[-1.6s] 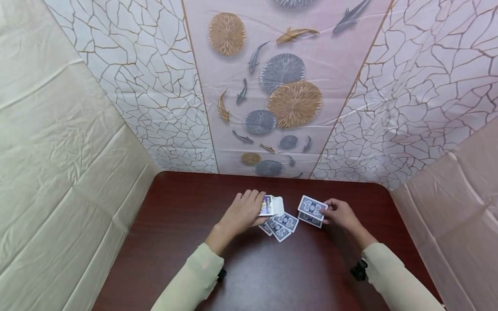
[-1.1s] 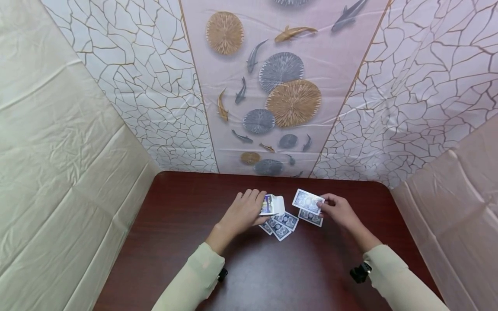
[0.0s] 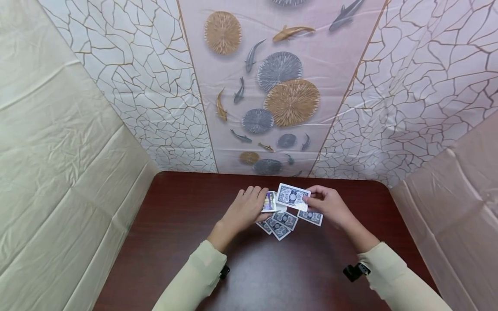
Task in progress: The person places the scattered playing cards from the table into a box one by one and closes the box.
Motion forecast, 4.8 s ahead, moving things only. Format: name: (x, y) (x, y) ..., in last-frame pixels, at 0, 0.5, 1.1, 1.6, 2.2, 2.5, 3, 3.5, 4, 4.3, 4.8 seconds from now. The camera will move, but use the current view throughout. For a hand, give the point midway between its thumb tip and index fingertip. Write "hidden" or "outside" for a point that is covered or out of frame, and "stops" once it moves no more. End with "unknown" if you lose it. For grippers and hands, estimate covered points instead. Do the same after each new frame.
playing card box with white flap: (268, 202) (269, 198) (272, 197) (274, 197) stops
right hand: (308, 197) (307, 197) (306, 198) (303, 193) (303, 195) (298, 195) (293, 196) (292, 195) (298, 187) (306, 187) (311, 198)

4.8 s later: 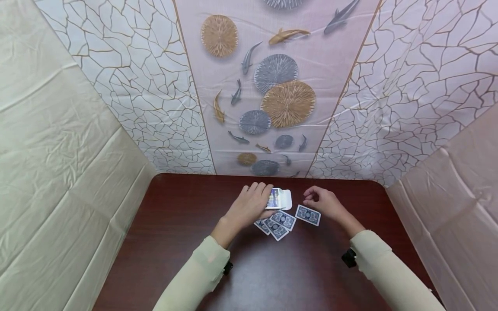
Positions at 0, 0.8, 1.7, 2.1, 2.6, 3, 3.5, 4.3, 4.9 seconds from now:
blue-backed playing card: (308, 215) (308, 215) (308, 214) (307, 215) (311, 212) (313, 210) (313, 206) (311, 198) (306, 190)
right hand: (309, 198) (313, 211) (315, 213) (317, 213) (322, 209) (325, 209) (325, 204) (326, 197) (321, 190)

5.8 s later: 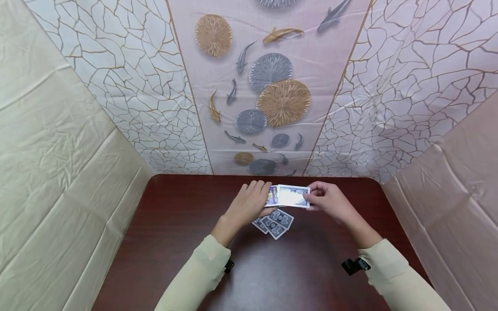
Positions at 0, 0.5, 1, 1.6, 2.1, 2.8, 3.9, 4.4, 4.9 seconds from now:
blue-backed playing card: (293, 196) (295, 197) (294, 199) (290, 198) (286, 200) (283, 200) hidden hidden hidden
right hand: (309, 195) (309, 196) (307, 196) (301, 195) (296, 197) (291, 197) (289, 197) (294, 191) (292, 206)

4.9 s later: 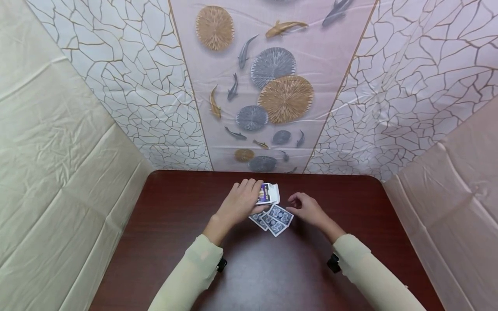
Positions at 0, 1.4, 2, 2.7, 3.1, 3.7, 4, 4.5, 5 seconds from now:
blue-backed playing card: (282, 215) (279, 214) (283, 214) (292, 207) (293, 205) (298, 196) (300, 189) (294, 185) (289, 190)
right hand: (292, 204) (289, 215) (289, 215) (301, 204) (305, 202) (312, 194) (315, 187) (309, 185) (303, 188)

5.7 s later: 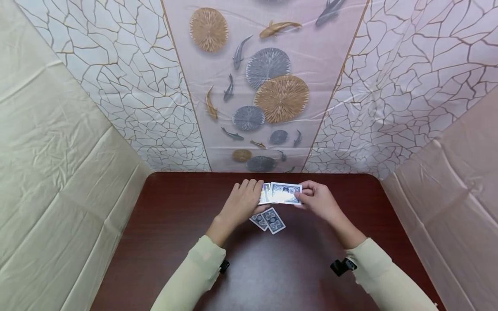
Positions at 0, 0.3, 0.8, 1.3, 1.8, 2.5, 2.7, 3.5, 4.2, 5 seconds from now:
blue-backed playing card: (286, 194) (286, 194) (287, 193) (287, 197) (284, 198) (281, 199) (281, 199) (278, 200) hidden hidden
right hand: (300, 193) (301, 192) (301, 192) (298, 195) (297, 195) (292, 197) (289, 197) (287, 196) (285, 192) (282, 206)

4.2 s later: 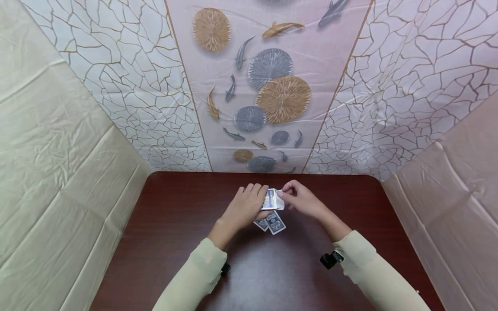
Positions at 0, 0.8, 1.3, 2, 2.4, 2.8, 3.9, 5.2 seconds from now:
playing card box with white flap: (268, 199) (260, 195) (259, 195) (259, 195) (258, 196) (258, 196) (261, 196) (265, 196)
blue-backed playing card: (275, 222) (275, 222) (272, 220) (272, 219) (272, 218) (276, 216) (291, 200) (292, 188)
left hand: (274, 198) (265, 195) (265, 195) (264, 195) (263, 196) (264, 196) (266, 196) (270, 196)
right hand: (286, 192) (283, 206) (280, 215) (280, 219) (282, 217) (284, 218) (302, 198) (304, 186)

